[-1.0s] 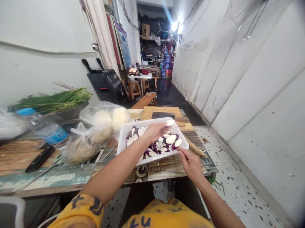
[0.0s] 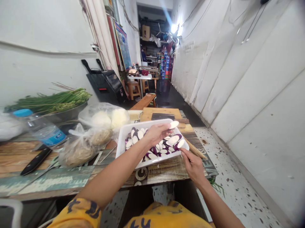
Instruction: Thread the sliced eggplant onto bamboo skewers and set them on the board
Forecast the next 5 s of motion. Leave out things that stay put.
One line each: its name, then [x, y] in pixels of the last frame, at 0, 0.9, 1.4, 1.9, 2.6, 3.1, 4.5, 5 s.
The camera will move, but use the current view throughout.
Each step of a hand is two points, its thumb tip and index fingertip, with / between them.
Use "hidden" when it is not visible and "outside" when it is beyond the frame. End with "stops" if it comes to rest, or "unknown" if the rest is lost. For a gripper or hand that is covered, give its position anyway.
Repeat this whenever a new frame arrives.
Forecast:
oval eggplant slice: [174, 125] [173, 125] [173, 125] [173, 124] [172, 124] [173, 124] [179, 127] [181, 128]
left hand: [171, 125]/[173, 125] [170, 126]/[170, 126] [169, 127]/[172, 126] [171, 126]/[172, 125] [170, 124]/[171, 124] [170, 125]/[172, 124] [168, 152]/[170, 149] [167, 152]/[169, 149]
right hand: [184, 154]/[179, 148] [183, 156]/[179, 148] [184, 156]/[180, 150] [183, 155]/[179, 149] [184, 155]/[180, 149] [184, 154]/[179, 147] [185, 147]/[181, 144] [188, 149]/[184, 145]

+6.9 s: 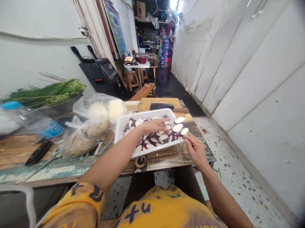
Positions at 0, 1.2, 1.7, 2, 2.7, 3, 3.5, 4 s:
bamboo skewer with eggplant slices: [180, 128] [174, 132] [173, 131] [173, 131] [174, 131] [173, 129] [170, 120] [169, 118]
oval eggplant slice: [180, 120] [173, 123] [172, 123] [172, 123] [173, 123] [173, 121] [171, 112] [168, 111]
small oval eggplant slice: hidden [161, 116] [165, 117] [164, 115] [167, 118] [168, 118] [165, 109] [164, 108]
left hand: [168, 130]/[171, 121] [163, 114]/[161, 113] [165, 117]/[166, 116] [164, 116]/[165, 115] [168, 118]/[167, 119] [169, 119]/[168, 120] [169, 116]/[171, 118] [169, 116]/[169, 117]
right hand: [186, 141]/[182, 137] [182, 145]/[178, 141] [181, 144]/[177, 141] [181, 144]/[177, 141] [181, 144]/[177, 141] [180, 142]/[176, 138] [176, 133]/[172, 131] [173, 130]/[169, 129]

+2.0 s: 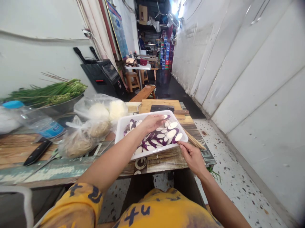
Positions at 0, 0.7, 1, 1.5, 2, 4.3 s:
bamboo skewer with eggplant slices: [173, 133] [174, 133] [174, 131] [171, 122] [169, 120] hidden
oval eggplant slice: [173, 125] [174, 125] [174, 123] [171, 114] [169, 113] hidden
small oval eggplant slice: [165, 117] [168, 120] [169, 120] [166, 111] [164, 109] hidden
left hand: [165, 117]/[165, 117] [169, 120]/[168, 120] [170, 121]/[168, 121] [170, 118]/[172, 119] [170, 118]/[170, 119] [161, 139]/[158, 136]
right hand: [182, 146]/[178, 143] [181, 146]/[177, 143] [181, 144]/[177, 140] [177, 135]/[173, 133] [174, 132]/[170, 130] [183, 125]/[183, 129]

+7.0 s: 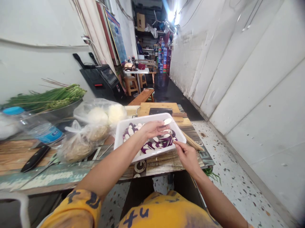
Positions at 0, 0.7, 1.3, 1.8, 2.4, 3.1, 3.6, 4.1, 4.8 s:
bamboo skewer: [173, 137] [178, 138] [176, 132] [181, 135] [174, 139] [174, 140] [174, 137] [173, 125] [177, 131]
oval eggplant slice: [167, 122] [174, 127] [174, 126] [181, 131] [179, 142] [179, 144] [178, 139] [177, 126] [180, 132]
oval eggplant slice: hidden hidden hidden hidden [161, 123] [162, 122] [164, 123] [169, 122] [173, 129]
left hand: [165, 123]/[163, 122] [171, 127]/[169, 127] [172, 125]/[173, 125] [170, 140]/[164, 141] [162, 122]/[162, 121] [163, 122]/[164, 122] [165, 123]/[165, 124] [166, 121]/[169, 121] [162, 135]/[161, 135]
right hand: [177, 146]/[173, 143] [176, 137]/[171, 134] [176, 133]/[171, 133] [182, 138]/[178, 137] [182, 149]/[178, 149] [181, 152]/[177, 152] [180, 147]/[176, 147] [179, 132]/[174, 132] [183, 140]/[178, 140]

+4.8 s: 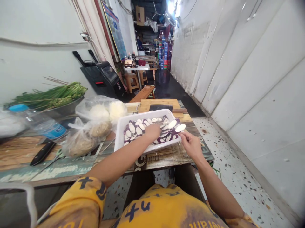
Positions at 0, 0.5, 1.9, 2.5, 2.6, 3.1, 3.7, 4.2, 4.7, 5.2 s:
bamboo skewer: [176, 127] [177, 130] [171, 134] [170, 134] [171, 134] [170, 134] [170, 133] [170, 131] [170, 126] [178, 123]
oval eggplant slice: [180, 128] [181, 132] [175, 137] [175, 138] [175, 138] [175, 138] [174, 137] [174, 135] [174, 129] [183, 126]
oval eggplant slice: [173, 124] [172, 129] [166, 135] [166, 135] [166, 134] [166, 134] [166, 133] [166, 131] [166, 126] [175, 122]
oval eggplant slice: hidden [167, 122] [162, 115] [162, 115] [162, 115] [162, 114] [163, 114] [164, 115] [166, 116] [177, 114]
left hand: [163, 131]/[161, 130] [167, 123]/[168, 122] [160, 115]/[159, 115] [160, 115]/[159, 114] [160, 115]/[159, 114] [160, 114]/[158, 114] [161, 114]/[159, 114] [163, 116]/[162, 115] [166, 116]/[164, 117] [166, 123]/[165, 125]
right hand: [182, 135]/[178, 135] [182, 139]/[178, 139] [178, 145]/[173, 143] [178, 145]/[174, 145] [178, 145]/[174, 146] [178, 145]/[173, 145] [177, 144]/[173, 143] [176, 142]/[173, 142] [176, 136]/[172, 136] [183, 133]/[180, 132]

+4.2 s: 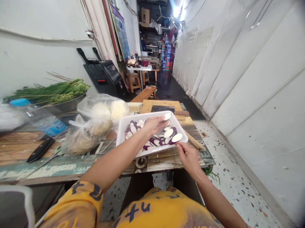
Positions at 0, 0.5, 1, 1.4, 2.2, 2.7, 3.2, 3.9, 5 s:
bamboo skewer: [173, 134] [173, 129] [181, 126] [184, 128] [175, 137] [174, 137] [174, 137] [173, 133] [140, 123]
oval eggplant slice: [176, 138] [176, 132] [186, 129] [188, 132] [180, 142] [179, 141] [179, 141] [179, 138] [147, 122]
oval eggplant slice: [168, 133] [168, 128] [178, 124] [180, 126] [171, 138] [170, 137] [170, 137] [170, 134] [139, 125]
oval eggplant slice: [167, 117] [168, 117] [180, 116] [183, 118] [172, 128] [171, 129] [171, 127] [171, 124] [133, 120]
small oval eggplant slice: hidden hidden hidden hidden [163, 118] [164, 118] [164, 118] [167, 119] [126, 122]
left hand: [165, 117]/[165, 117] [168, 118]/[166, 119] [168, 125]/[167, 127] [168, 136]/[165, 135] [163, 119]/[162, 117] [163, 119]/[162, 118] [163, 119]/[162, 117] [166, 121]/[164, 120] unknown
right hand: [179, 145]/[174, 144] [178, 139]/[174, 139] [186, 136]/[182, 135] [190, 139]/[185, 138] [182, 150]/[178, 149] [182, 149]/[177, 148] [182, 148]/[177, 148] [180, 146]/[176, 145] [153, 125]/[154, 125]

